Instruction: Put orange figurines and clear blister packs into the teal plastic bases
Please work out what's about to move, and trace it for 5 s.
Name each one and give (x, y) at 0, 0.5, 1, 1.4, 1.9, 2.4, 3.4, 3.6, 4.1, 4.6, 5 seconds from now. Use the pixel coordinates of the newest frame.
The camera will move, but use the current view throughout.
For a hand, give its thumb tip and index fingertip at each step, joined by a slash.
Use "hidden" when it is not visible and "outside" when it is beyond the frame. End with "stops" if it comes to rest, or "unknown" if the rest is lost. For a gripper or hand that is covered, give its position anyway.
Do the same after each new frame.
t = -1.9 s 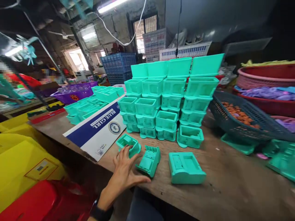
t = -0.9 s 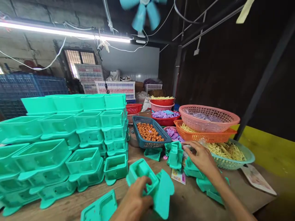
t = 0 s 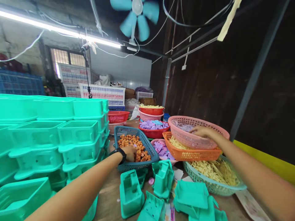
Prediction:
teal plastic base: (91, 210) (91, 210) (91, 210) outside outside outside hidden hidden hidden hidden hidden
teal plastic base: (23, 198) (23, 198) (23, 198) (15, 215) outside outside hidden hidden hidden hidden hidden
teal plastic base: (73, 211) (73, 211) (73, 211) (73, 211) (73, 211) (73, 211) outside outside outside stops
left hand: (136, 159)/(136, 156) (142, 158)/(139, 157) (77, 180)/(82, 175) outside/(22, 218) outside outside unknown

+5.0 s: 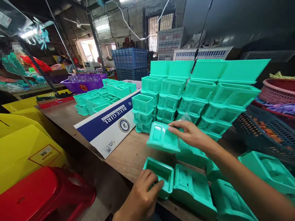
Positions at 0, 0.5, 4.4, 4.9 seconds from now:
teal plastic base: (164, 138) (167, 150) stops
orange figurine: hidden hidden (266, 173) (237, 168)
orange figurine: hidden hidden (278, 187) (255, 174)
left hand: (156, 187)/(166, 184) (145, 140)/(148, 137) (282, 147)/(274, 143) unknown
right hand: (168, 128)/(165, 130) (173, 136)/(170, 138) (275, 176)/(261, 173) (256, 169)/(248, 165)

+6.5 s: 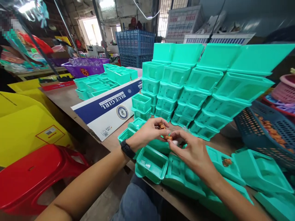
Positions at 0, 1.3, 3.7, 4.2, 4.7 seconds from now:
teal plastic base: (152, 164) (152, 164) (157, 164) (154, 161) (159, 159)
orange figurine: (168, 138) hidden (190, 144) stops
orange figurine: (162, 126) (145, 126) stops
orange figurine: hidden (135, 121) (132, 144) stops
left hand: (175, 132)/(169, 128) (141, 123)/(144, 120) (155, 174)/(155, 174) (159, 149)/(157, 151) (163, 147)/(164, 150)
right hand: (171, 140)/(168, 139) (182, 145)/(183, 147) unknown

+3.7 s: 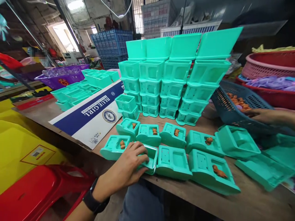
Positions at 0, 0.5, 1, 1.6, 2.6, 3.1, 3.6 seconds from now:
teal plastic base: (147, 158) (142, 156) (145, 153) (142, 151) stops
orange figurine: hidden hidden hidden (189, 160) (182, 161) (178, 161) (178, 161)
orange figurine: hidden hidden hidden hidden hidden (254, 110) (202, 147)
left hand: (148, 168)/(147, 167) (148, 144)/(147, 146) (151, 141)/(154, 143) (172, 155)/(175, 155) (188, 161)/(190, 161) (210, 142)/(214, 140) (205, 132)/(208, 133)

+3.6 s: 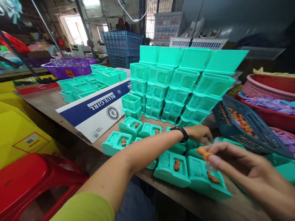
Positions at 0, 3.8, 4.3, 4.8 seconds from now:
orange figurine: (204, 152) (152, 150) stops
bunch of clear blister packs: hidden outside (228, 192) (237, 204)
left hand: (205, 140)/(207, 141) (212, 187)/(222, 195) (212, 193)/(219, 196) (208, 194)/(219, 186)
right hand: (205, 154)/(204, 155) outside (226, 198)/(217, 181) (232, 211)/(229, 198)

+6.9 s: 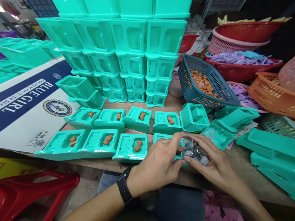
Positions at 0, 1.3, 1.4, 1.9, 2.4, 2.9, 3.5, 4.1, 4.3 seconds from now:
clear blister pack: (187, 146) (188, 146) (189, 147) (190, 148) (178, 149) (177, 149) stops
clear blister pack: hidden hidden hidden hidden hidden hidden (236, 165) (190, 126) (186, 125)
left hand: (183, 162)/(190, 139) (184, 163)/(191, 135) (183, 162)/(194, 135) (183, 161)/(200, 145) (180, 164)/(186, 155) (174, 162)/(188, 158) (175, 146)/(180, 139) (182, 125)/(185, 126) (181, 121)/(186, 122)
right hand: (185, 154)/(183, 137) (191, 157)/(185, 133) (190, 157)/(185, 132) (190, 153)/(183, 134) (185, 151)/(178, 138) (206, 160)/(197, 152) (216, 152)/(220, 157) (198, 116)/(196, 117) (189, 123)/(187, 120)

